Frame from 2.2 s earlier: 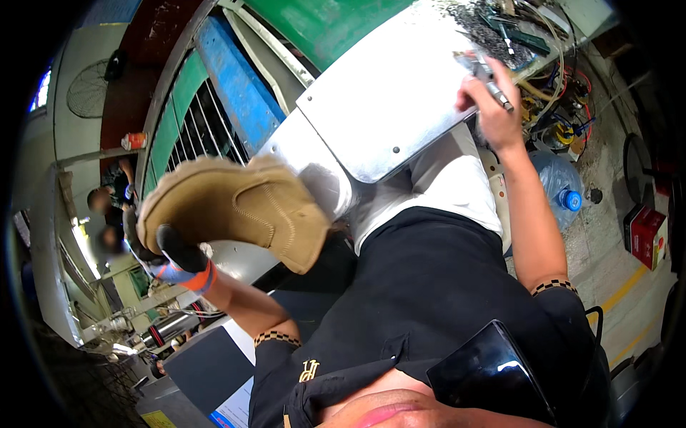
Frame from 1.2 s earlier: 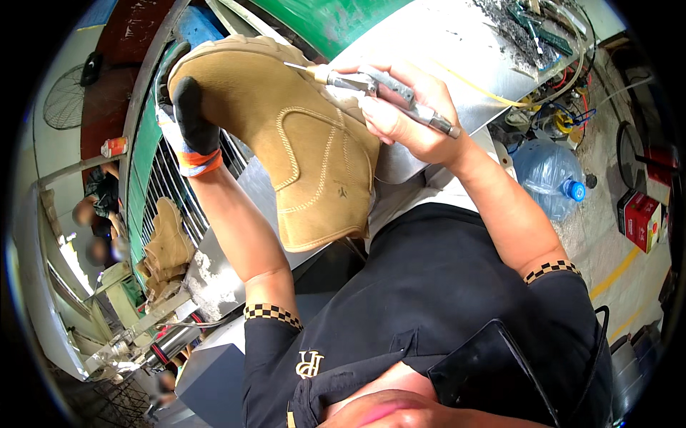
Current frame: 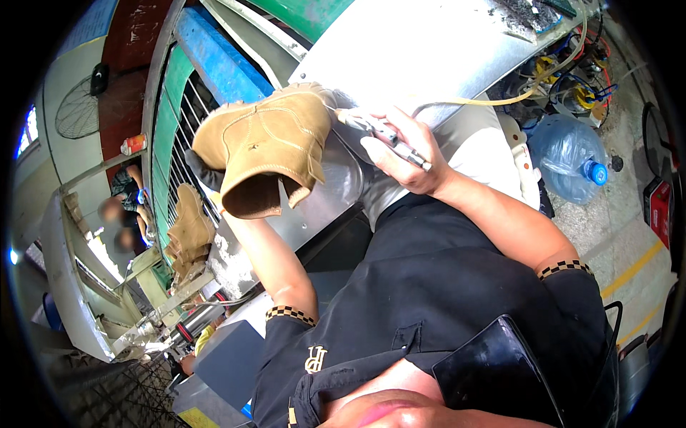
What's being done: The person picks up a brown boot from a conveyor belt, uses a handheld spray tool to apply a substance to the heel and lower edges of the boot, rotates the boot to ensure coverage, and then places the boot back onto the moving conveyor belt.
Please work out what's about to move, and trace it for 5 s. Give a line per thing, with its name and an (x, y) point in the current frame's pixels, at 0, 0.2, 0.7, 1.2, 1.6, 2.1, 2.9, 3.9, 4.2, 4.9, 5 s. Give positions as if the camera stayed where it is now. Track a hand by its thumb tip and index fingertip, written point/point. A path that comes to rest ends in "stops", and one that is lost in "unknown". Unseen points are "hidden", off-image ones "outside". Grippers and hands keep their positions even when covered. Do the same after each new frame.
metal spray gun with yellow hose: (381, 132) (361, 128) (354, 142) (363, 149) (412, 142) (442, 135) (479, 92) (463, 2) (475, 3) outside outside
tan suede boot: (270, 141) (267, 144) (277, 167) (283, 141) (296, 142) (305, 145) (307, 157) outside outside hidden hidden
tan suede boot: (191, 223) (191, 223) (191, 223) (191, 223) (191, 223) (191, 223) (191, 223) (191, 223) (191, 223) (205, 199) (203, 192)
left hand: (194, 150)/(227, 115) (223, 167)/(232, 145) (271, 229)/(291, 217) (304, 201)/(360, 193) (319, 184)/(383, 175) (339, 144)/(432, 142) (229, 237)/(220, 196) outside (234, 35)/(222, 29) (183, 205)/(171, 217) (187, 196)/(177, 205)
right hand: (371, 145)/(357, 113) (350, 140)/(339, 109) (345, 149)/(332, 114) (351, 154)/(339, 133) (395, 159)/(386, 147) (418, 149)/(406, 128) (459, 96)/(446, 70) (449, 6)/outside (460, 4)/outside outside (471, 2)/outside

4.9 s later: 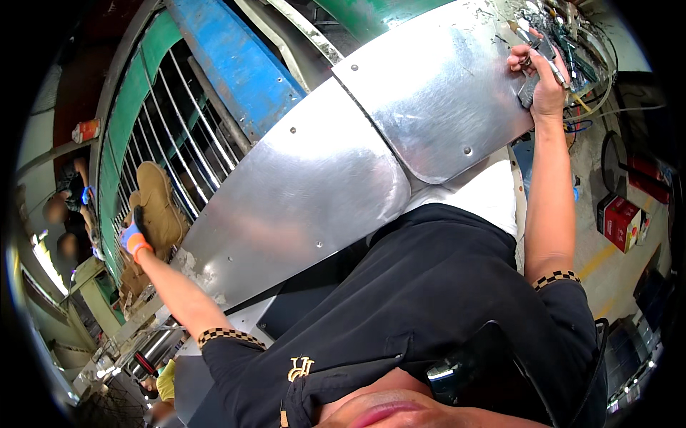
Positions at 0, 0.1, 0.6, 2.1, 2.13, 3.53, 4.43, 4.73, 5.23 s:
metal spray gun with yellow hose: (542, 50) (544, 51) (539, 51) (521, 58) (515, 62) (438, 142) (405, 165) (412, 175) (471, 149)
tan suede boot: (159, 209) (159, 200) (249, 219) (404, 145) (392, 141) (280, 144) (282, 152) (299, 154) (339, 176)
left hand: (134, 215)/(118, 229) (141, 203)/(128, 215) (303, 281)/(278, 254) (200, 41)/outside (193, 43)/outside (188, 159)/(214, 118) (303, 245)/(337, 226) (327, 235)/(377, 216) (369, 172)/(444, 162)
right hand: (532, 50)/(523, 31) (530, 52)/(523, 34) (530, 53)/(520, 33) (491, 71)/outside (484, 69)/outside (428, 150)/(414, 121) (399, 171)/(382, 136) (407, 190)/(389, 160) (463, 170)/(444, 153)

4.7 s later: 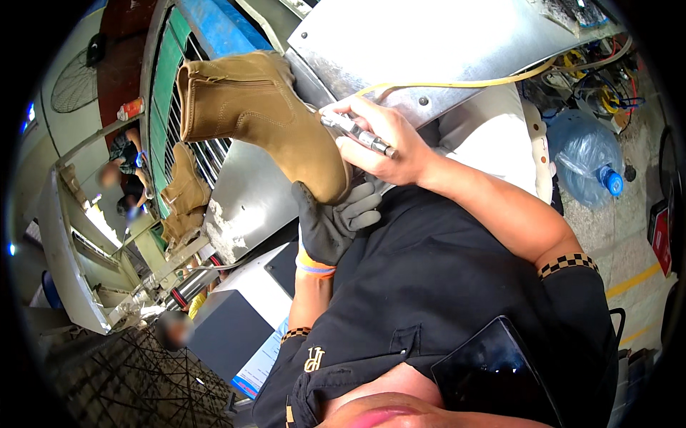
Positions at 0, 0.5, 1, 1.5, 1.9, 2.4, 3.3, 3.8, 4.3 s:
metal spray gun with yellow hose: (355, 131) (413, 97) (404, 143) (402, 116) (466, 14) (506, 5) outside outside outside
tan suede boot: (268, 118) (283, 136) (279, 147) (278, 147) (278, 156) hidden hidden hidden hidden
tan suede boot: (185, 184) (185, 184) (185, 184) (185, 184) (185, 184) (194, 179) (201, 175) (192, 166) (269, 167)
left hand: (290, 186)/(352, 171) (312, 130)/(412, 116) (311, 93)/(398, 85) (192, 265)/(165, 219) (204, 189)/(216, 175) unknown
right hand: (345, 146)/(331, 117) (394, 123)/(381, 105) (395, 148)/(376, 106) (392, 126)/(372, 86) (447, 20)/outside outside outside outside outside

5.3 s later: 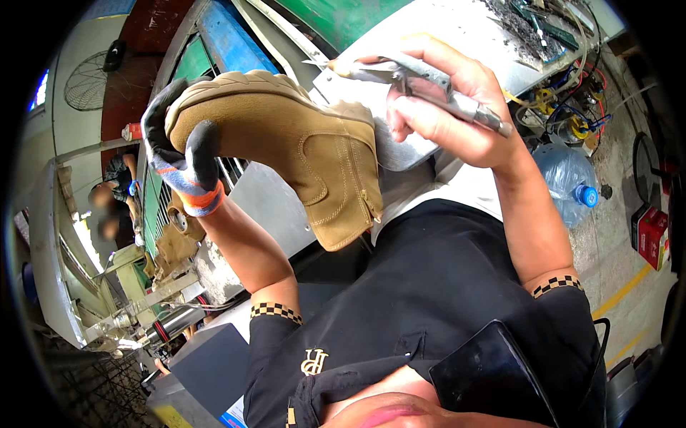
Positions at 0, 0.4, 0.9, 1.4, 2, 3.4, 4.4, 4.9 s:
metal spray gun with yellow hose: (423, 86) (299, 58) (366, 114) (393, 131) (377, 131) (393, 167) (460, 144) (431, 184)
tan suede boot: (295, 144) (288, 139) (275, 138) (276, 141) (269, 149) (303, 148) (320, 138) (321, 140)
left hand: (202, 122)/(171, 85) (195, 86)/(180, 54) (176, 92)/(189, 62) (178, 92)/(201, 78) (198, 168)/(223, 143) (307, 212)/(359, 205) (349, 139)/(441, 131) (370, 120)/(433, 130)
right hand: (405, 107)/(372, 62) (276, 86)/(234, 47) (359, 130)/(334, 99) (382, 144)/(363, 116) (362, 139)/(352, 116) (384, 176)/(370, 151) (437, 156)/(435, 141) (422, 192)/(421, 146)

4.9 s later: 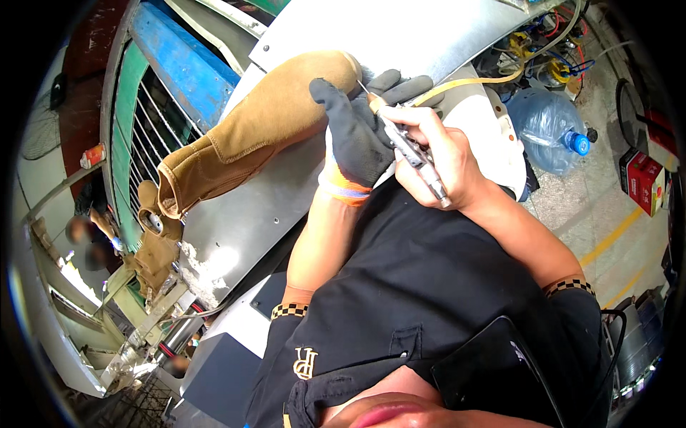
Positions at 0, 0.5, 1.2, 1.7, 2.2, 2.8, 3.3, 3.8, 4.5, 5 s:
metal spray gun with yellow hose: (411, 151) (379, 50) outside outside outside outside (264, 30) (252, 32) (381, 13) (457, 21)
tan suede boot: (263, 120) (245, 127) (221, 113) outside hidden hidden hidden hidden hidden hidden
tan suede boot: (155, 217) (155, 217) (155, 217) (155, 217) (155, 217) (155, 217) (167, 199) (156, 210) (260, 207) (235, 161)
left hand: (323, 82)/(405, 83) (170, 203)/(148, 175) (136, 135)/(136, 111) unknown
right hand: (401, 161)/(392, 106) (361, 65)/(349, 55) outside outside outside (258, 15)/outside (255, 43)/(245, 26) (242, 46)/(236, 28) (366, 26)/(360, 9) (442, 27)/(426, 1)

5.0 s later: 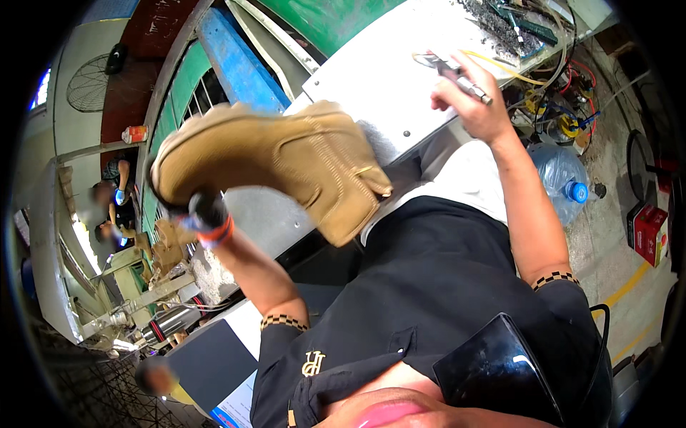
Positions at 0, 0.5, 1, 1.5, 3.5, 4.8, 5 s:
metal spray gun with yellow hose: (458, 78) (286, 50) (337, 81) (372, 122) (367, 148) (444, 166) (444, 176)
tan suede boot: (281, 160) (278, 127) (276, 117) (273, 127) (294, 146) (321, 152) (318, 159)
left hand: (189, 202)/(156, 150) (208, 88)/(188, 53) (187, 88)/(201, 55) (181, 97)/(201, 67) (301, 207)/(346, 205) (375, 119)/(447, 135) (373, 172)/(395, 160)
right hand: (445, 83)/(436, 62) (266, 84)/(224, 39) (322, 97)/(302, 68) (360, 134)/(341, 105) (360, 155)/(349, 132) (433, 170)/(428, 135) (431, 184)/(427, 149)

